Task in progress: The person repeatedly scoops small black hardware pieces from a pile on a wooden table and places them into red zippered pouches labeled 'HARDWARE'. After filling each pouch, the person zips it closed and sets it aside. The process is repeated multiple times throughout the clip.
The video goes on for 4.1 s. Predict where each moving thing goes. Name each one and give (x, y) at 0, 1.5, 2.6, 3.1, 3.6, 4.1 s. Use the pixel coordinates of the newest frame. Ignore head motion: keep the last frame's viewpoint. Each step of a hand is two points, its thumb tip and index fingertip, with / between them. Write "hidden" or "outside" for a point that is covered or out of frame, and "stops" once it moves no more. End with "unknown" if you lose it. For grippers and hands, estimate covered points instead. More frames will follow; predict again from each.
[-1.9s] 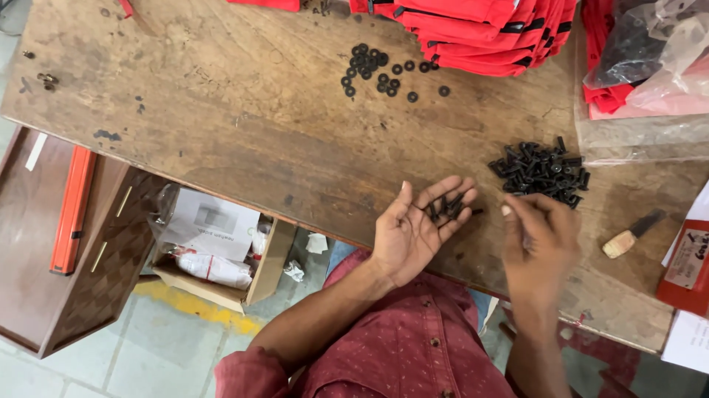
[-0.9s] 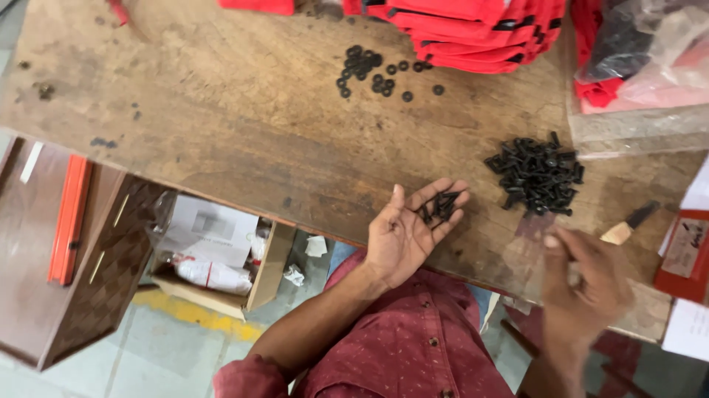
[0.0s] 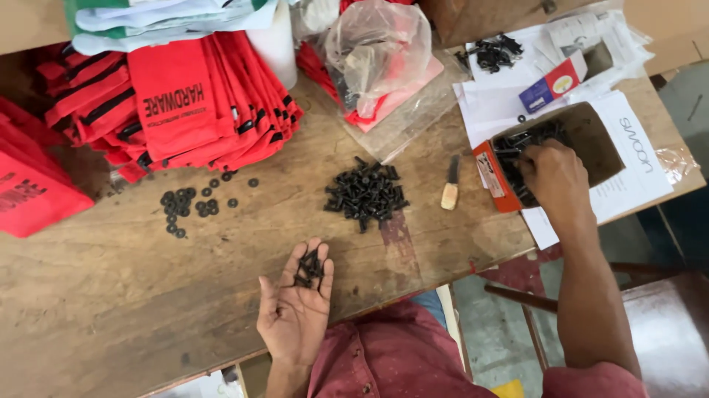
handful of black screws: (309, 269) (282, 303) (266, 354) (276, 352) (268, 349) (268, 348)
red zippered hardware pouch: (174, 97) (174, 97) (254, 270) (252, 267) (264, 264) (264, 271)
left hand: (260, 275)/(302, 245) (248, 300)/(271, 282) (229, 357)/(254, 337) (245, 354)/(268, 327) (242, 355)/(254, 331) (244, 358)/(255, 329)
right hand: (521, 165)/(522, 158) (207, 184)/(186, 163) (303, 298)/(295, 288) (273, 301)/(269, 294) (286, 303)/(289, 303) (289, 308)/(291, 309)

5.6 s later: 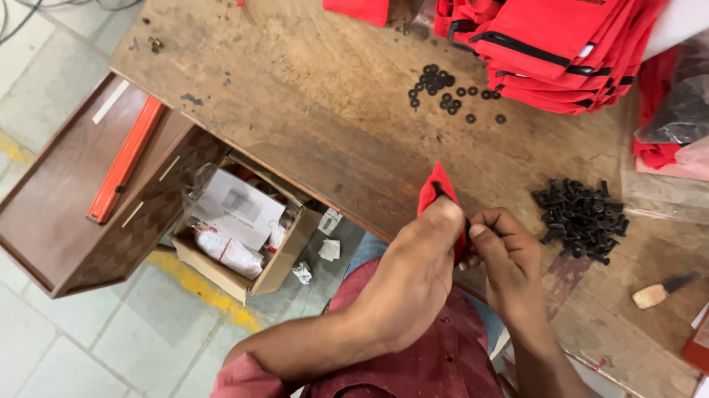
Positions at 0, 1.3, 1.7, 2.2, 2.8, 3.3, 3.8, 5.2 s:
red zippered hardware pouch: (441, 199) outside stops
left hand: (438, 209)/(471, 195) (331, 19)/outside (383, 60)/(372, 34) (507, 220)/(518, 213) (540, 252)/(564, 244) (531, 248)/(554, 234) (509, 264)/(557, 252) (507, 230)/(533, 242)
right hand: (479, 229)/(467, 230) (455, 218)/(463, 211) (433, 228)/(437, 219) (570, 268)/(585, 255) (573, 266)/(587, 260) (566, 274)/(581, 264) (597, 288)/(612, 281) (546, 284)/(546, 269)

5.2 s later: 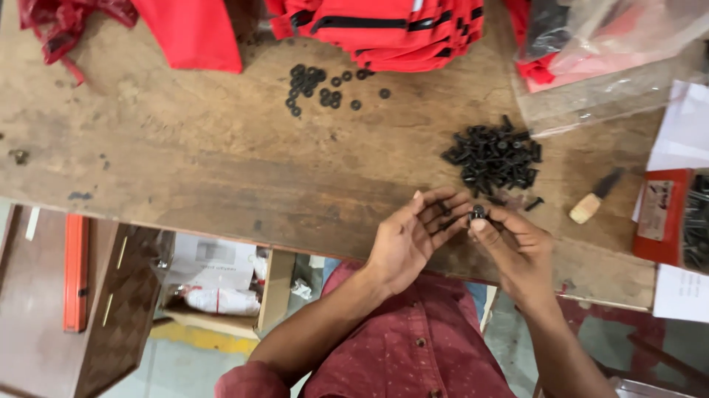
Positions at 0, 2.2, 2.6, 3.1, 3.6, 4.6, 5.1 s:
handful of black screws: (441, 212) (429, 213) (418, 219) (401, 232) (337, 278) (343, 257) (346, 244)
red zippered hardware pouch: (363, 15) (363, 15) (363, 15) outside (375, 177) (370, 172) (377, 181)
left hand: (418, 192)/(452, 191) (380, 184)/(443, 182) (393, 197)/(426, 197) (387, 206)/(411, 209) (329, 251)/(351, 250) (314, 237)/(345, 226) (311, 231)/(343, 218)
right hand: (478, 228)/(475, 212) (652, 240)/(662, 240) (429, 202)/(420, 181) (380, 47)/(376, 28) (368, 246)/(368, 231) (371, 213)/(370, 202) (374, 216)/(376, 214)

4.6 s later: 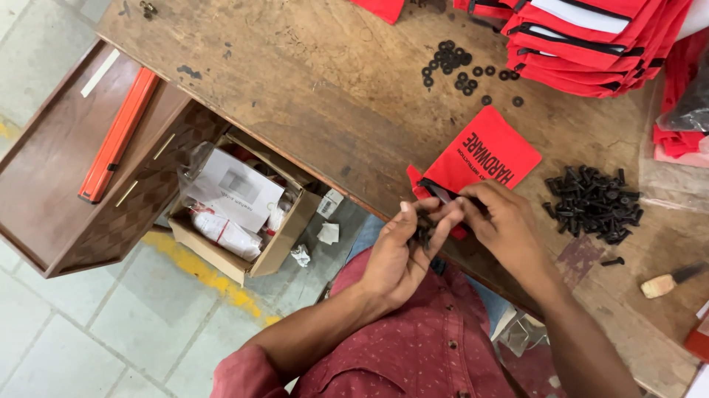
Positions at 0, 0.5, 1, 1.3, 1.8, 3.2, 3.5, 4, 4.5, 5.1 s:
handful of black screws: (422, 231) (427, 221) (432, 218) (430, 221) (423, 228) hidden hidden hidden hidden hidden
red zippered hardware pouch: (479, 166) (481, 177) (473, 191) (470, 195) (446, 201) outside outside stops
left hand: (403, 201)/(437, 204) (400, 195)/(433, 196) (389, 181)/(446, 185) (385, 183)/(445, 192) (406, 205)/(436, 199) outside outside (526, 198)/(543, 181) (590, 322)/(633, 311) (519, 225)/(544, 218)
right hand: (462, 203)/(464, 193) (463, 207)/(463, 207) (458, 221)/(452, 224) (457, 224)/(451, 230) (455, 231)/(448, 232) (473, 216)/(467, 205) (492, 242)/(489, 228) (532, 270)/(535, 261) (566, 264)/(579, 249) (562, 239)/(573, 231)

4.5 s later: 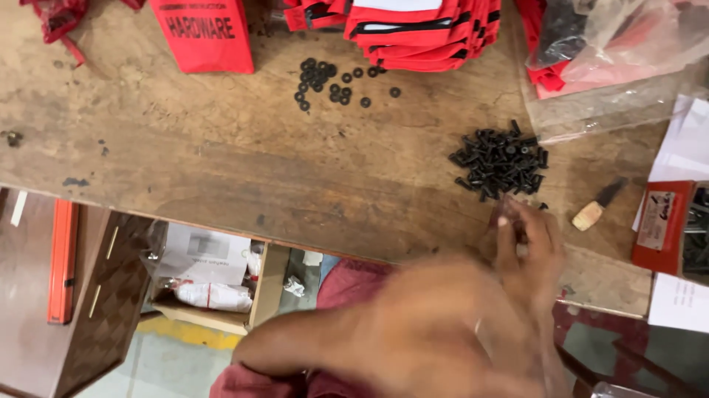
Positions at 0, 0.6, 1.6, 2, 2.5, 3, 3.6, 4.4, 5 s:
handful of black screws: hidden hidden hidden hidden hidden (427, 214) (419, 216) (407, 213) (418, 219)
left hand: (489, 313)/(520, 290) (447, 203)/(465, 189) (457, 230)/(484, 207) (462, 240)/(484, 217) (441, 220)/(450, 199) (398, 188)/(436, 181) (377, 182)/(436, 177) (355, 188)/(416, 178) (366, 188)/(432, 184)
right hand: (502, 225)/(508, 206) (490, 202)/(496, 190) (518, 238)/(519, 223) (539, 249)/(529, 217) (523, 229)/(528, 221) (449, 230)/(456, 217) (438, 205)/(437, 190) (476, 204)/(486, 200) (459, 224)/(464, 203)

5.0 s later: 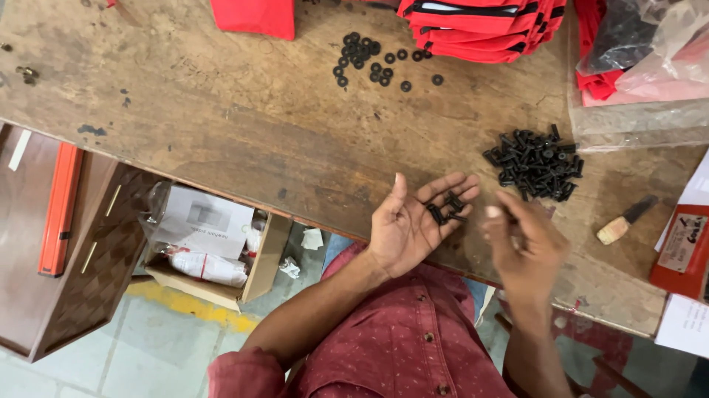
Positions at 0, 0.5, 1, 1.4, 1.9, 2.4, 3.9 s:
left hand: (395, 170)/(463, 174) (432, 195)/(465, 179) (453, 201)/(461, 181) (420, 195)/(447, 172) (411, 190)/(445, 174) (409, 181)/(453, 168) (415, 175)/(463, 170)
right hand: (486, 217)/(495, 196) outside outside (667, 294)/(663, 283) (636, 265)/(643, 255) (669, 259)/(678, 248) (539, 192)/(535, 181)

